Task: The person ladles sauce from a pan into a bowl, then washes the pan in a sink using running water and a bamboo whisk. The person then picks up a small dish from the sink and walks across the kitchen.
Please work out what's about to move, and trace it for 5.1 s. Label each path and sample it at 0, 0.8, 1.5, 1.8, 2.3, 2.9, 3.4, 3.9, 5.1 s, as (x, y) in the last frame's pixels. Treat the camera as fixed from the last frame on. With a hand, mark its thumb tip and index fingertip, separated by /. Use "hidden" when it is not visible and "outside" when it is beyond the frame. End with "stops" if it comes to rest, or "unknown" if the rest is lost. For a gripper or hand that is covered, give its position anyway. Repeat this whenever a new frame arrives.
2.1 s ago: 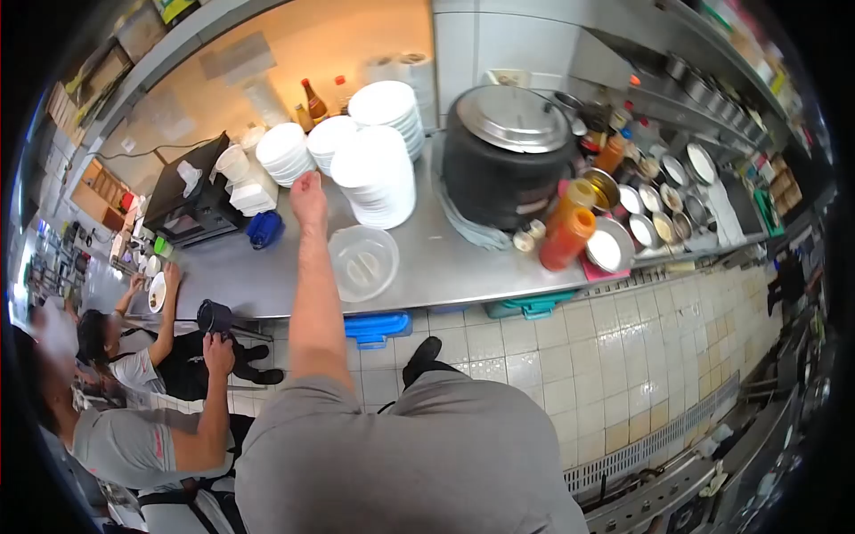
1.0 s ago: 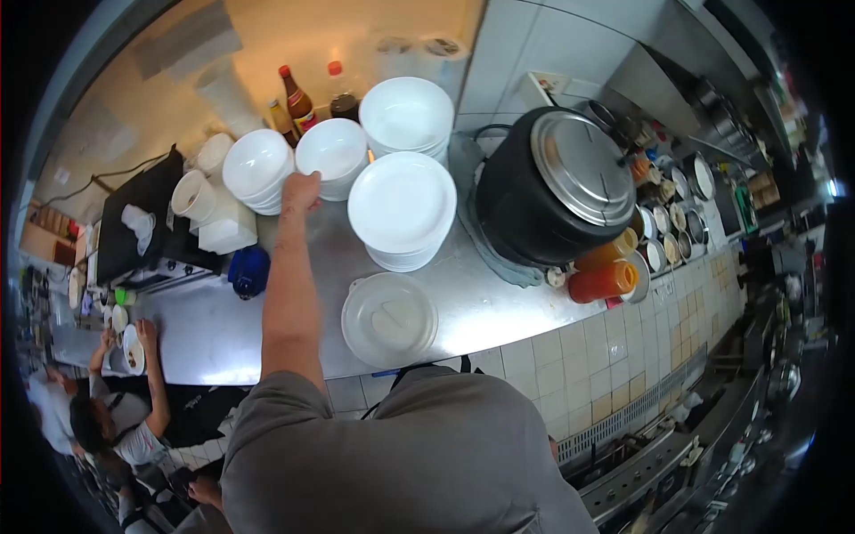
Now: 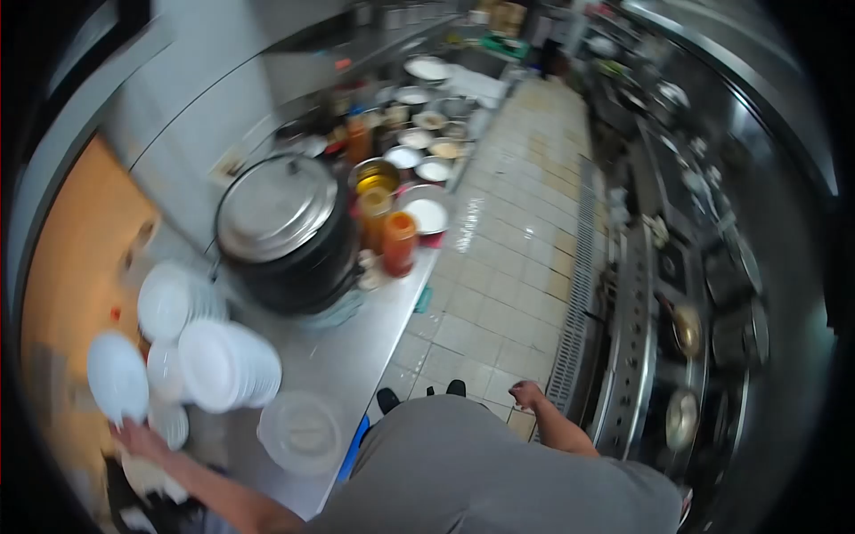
white bowl: (118, 378) (351, 348) hidden hidden hidden hidden hidden hidden hidden
frying pan with black handle: (685, 331) (685, 331) (685, 331) (685, 331) (685, 331) (689, 323) (692, 316) (701, 313) (702, 305)
metal ladle with wooden handle: (671, 310) (671, 310) (671, 310) (676, 319) (678, 334) (681, 321) (686, 323) (691, 313) (749, 300)
left hand: (129, 413)/(117, 409) (343, 376)/(322, 369) (512, 276)/(504, 278) (555, 236)/(547, 234) (663, 269)/(659, 271) (675, 294)/(670, 294) (677, 286)/(674, 286) (683, 287)/(681, 287) (685, 280)/(682, 281)
right hand: (509, 393)/(512, 393) (526, 416)/(524, 418) (659, 326)/(641, 318) (686, 313)/(677, 302) (684, 325)/(680, 328) (683, 301)/(681, 302) (685, 303)/(689, 311) (696, 304)/(693, 305) (743, 278)/(742, 290)

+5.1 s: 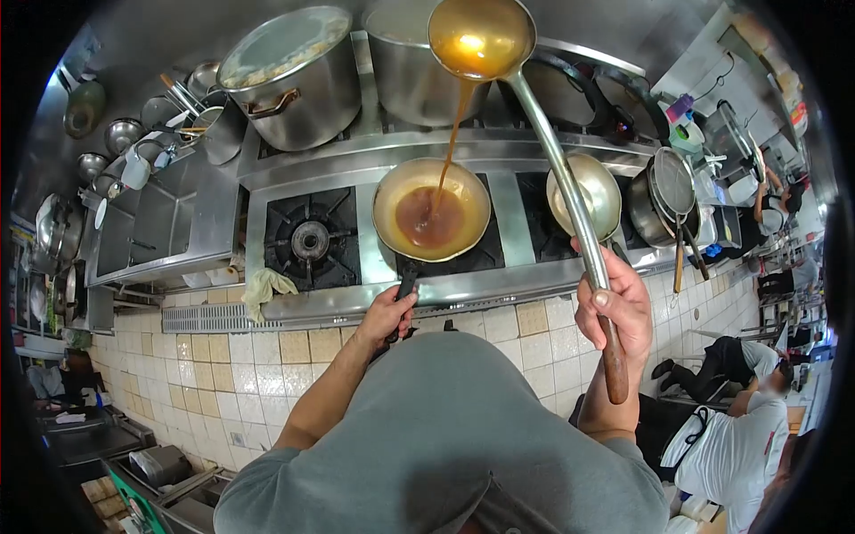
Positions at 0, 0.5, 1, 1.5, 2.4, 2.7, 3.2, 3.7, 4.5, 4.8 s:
frying pan with black handle: (432, 210) (444, 218) (447, 217) (444, 226) (442, 221) stops
metal ladle with wooden handle: (557, 163) (525, 221) (505, 257) (449, 301) (444, 292) (453, 276) stops
left hand: (416, 296)/(416, 297) (425, 304)/(425, 301) (421, 301)/(421, 296) (388, 291)/(388, 291) (394, 288)/(396, 289) (401, 286)/(402, 289) (361, 286)/(378, 291) (345, 332)/(360, 326) (272, 452)/(278, 453) (273, 496)/(276, 494)
right hand: (597, 292)/(576, 241) (552, 319)/(553, 273) (517, 304)/(513, 285) (439, 331)/(441, 320) (420, 324)/(422, 320) (433, 306)/(430, 304) (534, 314)/(544, 294) unknown

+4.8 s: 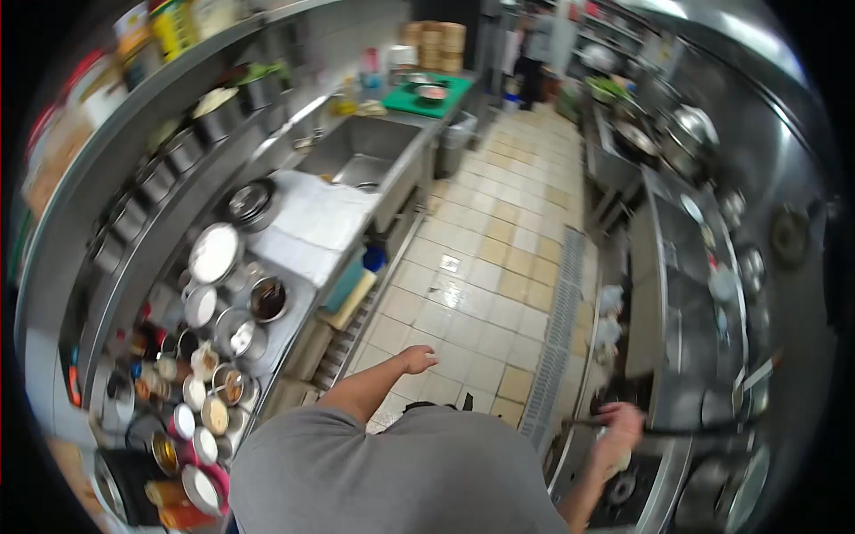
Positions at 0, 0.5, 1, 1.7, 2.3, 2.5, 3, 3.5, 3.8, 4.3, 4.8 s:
left hand: (436, 363)/(430, 355) (315, 466)/(323, 476) (419, 512)/(403, 508) (362, 504)/(361, 505) (338, 490)/(340, 492) (350, 482)/(349, 484) (346, 419)/(340, 423) (312, 437)/(311, 442) (198, 379)/(192, 379) (127, 231)/(122, 231) (134, 222)/(127, 216)
right hand: (616, 415)/(609, 418) (539, 388)/(543, 386) (486, 310)/(487, 311) (503, 369)/(506, 363) (465, 399)/(464, 395) (471, 373)/(474, 372) (447, 285)/(451, 290) (448, 301)/(446, 303) (411, 273)/(416, 277) (423, 291)/(427, 290) (422, 299)/(428, 303)

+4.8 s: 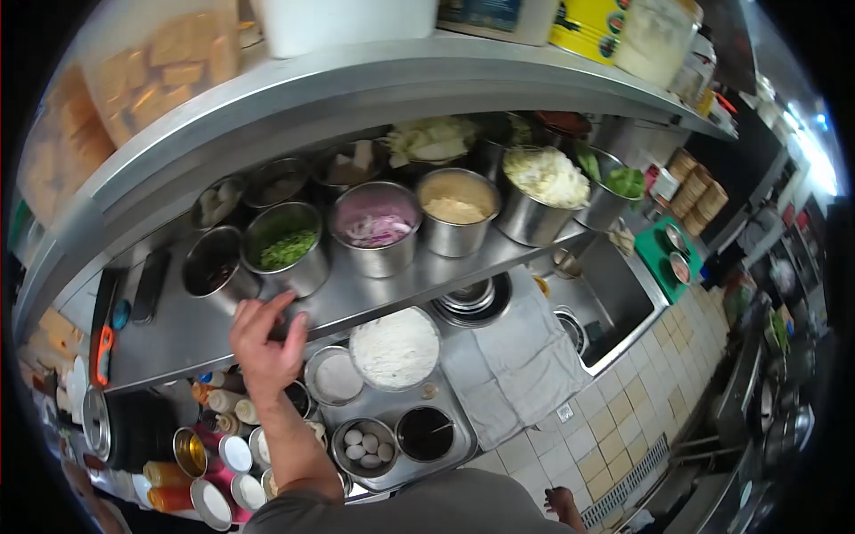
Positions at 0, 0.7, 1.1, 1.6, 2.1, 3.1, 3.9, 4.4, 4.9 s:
left hand: (303, 318)/(291, 295) (438, 518)/(430, 513) outside outside outside outside outside unknown
right hand: (544, 492)/(545, 495) (563, 474)/(562, 470) (582, 440)/(582, 441) (545, 483)/(549, 480) (485, 512)/(488, 508) outside unknown

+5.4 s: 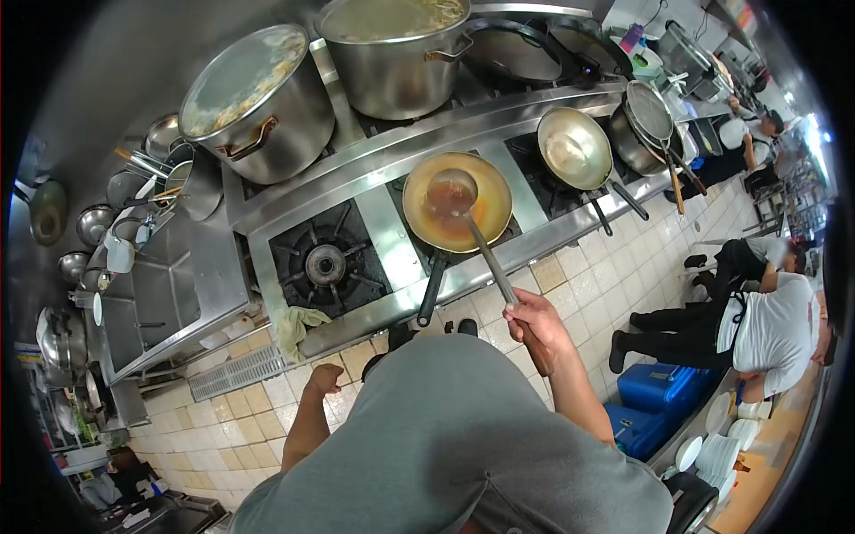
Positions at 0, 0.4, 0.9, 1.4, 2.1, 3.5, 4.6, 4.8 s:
metal ladle with wooden handle: (490, 259) (544, 182) (568, 165) (519, 237) (520, 238) (498, 262) (522, 256) (492, 259)
left hand: (340, 369)/(344, 373) (343, 381)/(352, 367) (344, 390)/(353, 376) (357, 376)/(359, 374) (428, 310)/(428, 305) (425, 321)/(427, 325) stops
right hand: (509, 309)/(499, 300) (564, 296)/(562, 251) (589, 297)/(583, 241) (536, 303)/(541, 268) (536, 321)/(537, 277) (519, 310)/(508, 293) (537, 310)/(535, 286) (508, 305)/(502, 293)

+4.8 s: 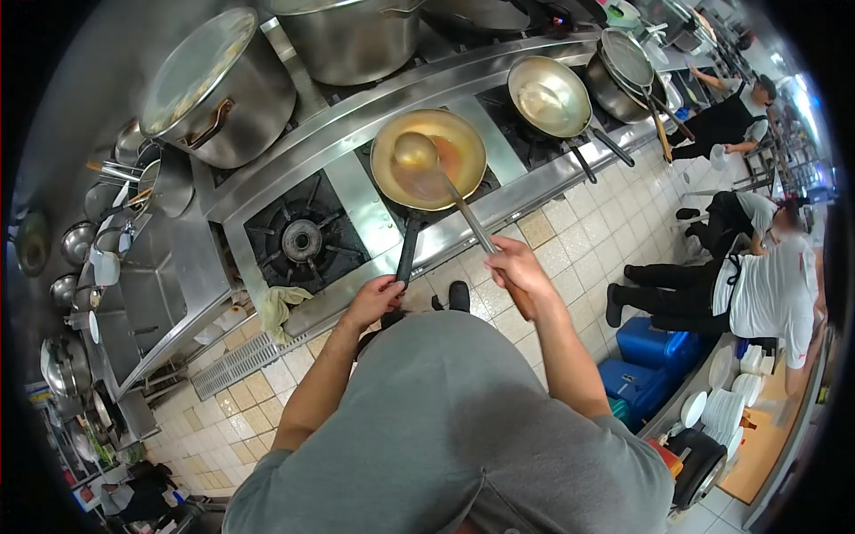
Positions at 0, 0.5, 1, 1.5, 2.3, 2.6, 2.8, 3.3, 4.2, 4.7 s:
frying pan with black handle: (427, 160) (437, 161) (543, 279) (647, 424) (703, 450) (707, 444) (706, 443) (714, 440) (750, 415) (747, 418)
metal ladle with wooden handle: (468, 214) (472, 216) (568, 348) (631, 466) (682, 467) (691, 465) (680, 468) (691, 475) (723, 449) (720, 447)
left hand: (403, 284)/(406, 286) (415, 245)/(418, 250) (430, 326)/(430, 324) (570, 411)/(573, 406) (683, 407)/(680, 407) (695, 395)/(692, 397) (695, 397)/(691, 398) (697, 410)/(694, 410) (729, 387)/(729, 385) (727, 388)/(726, 386)
right hand: (487, 260)/(481, 248) (474, 263)/(470, 253) (548, 407)/(563, 375) (592, 496)/(609, 480) (658, 477)/(665, 475) (672, 473)/(676, 473) (664, 478)/(665, 473) (668, 487)/(676, 482) (704, 459)/(708, 460) (703, 457)/(704, 458)

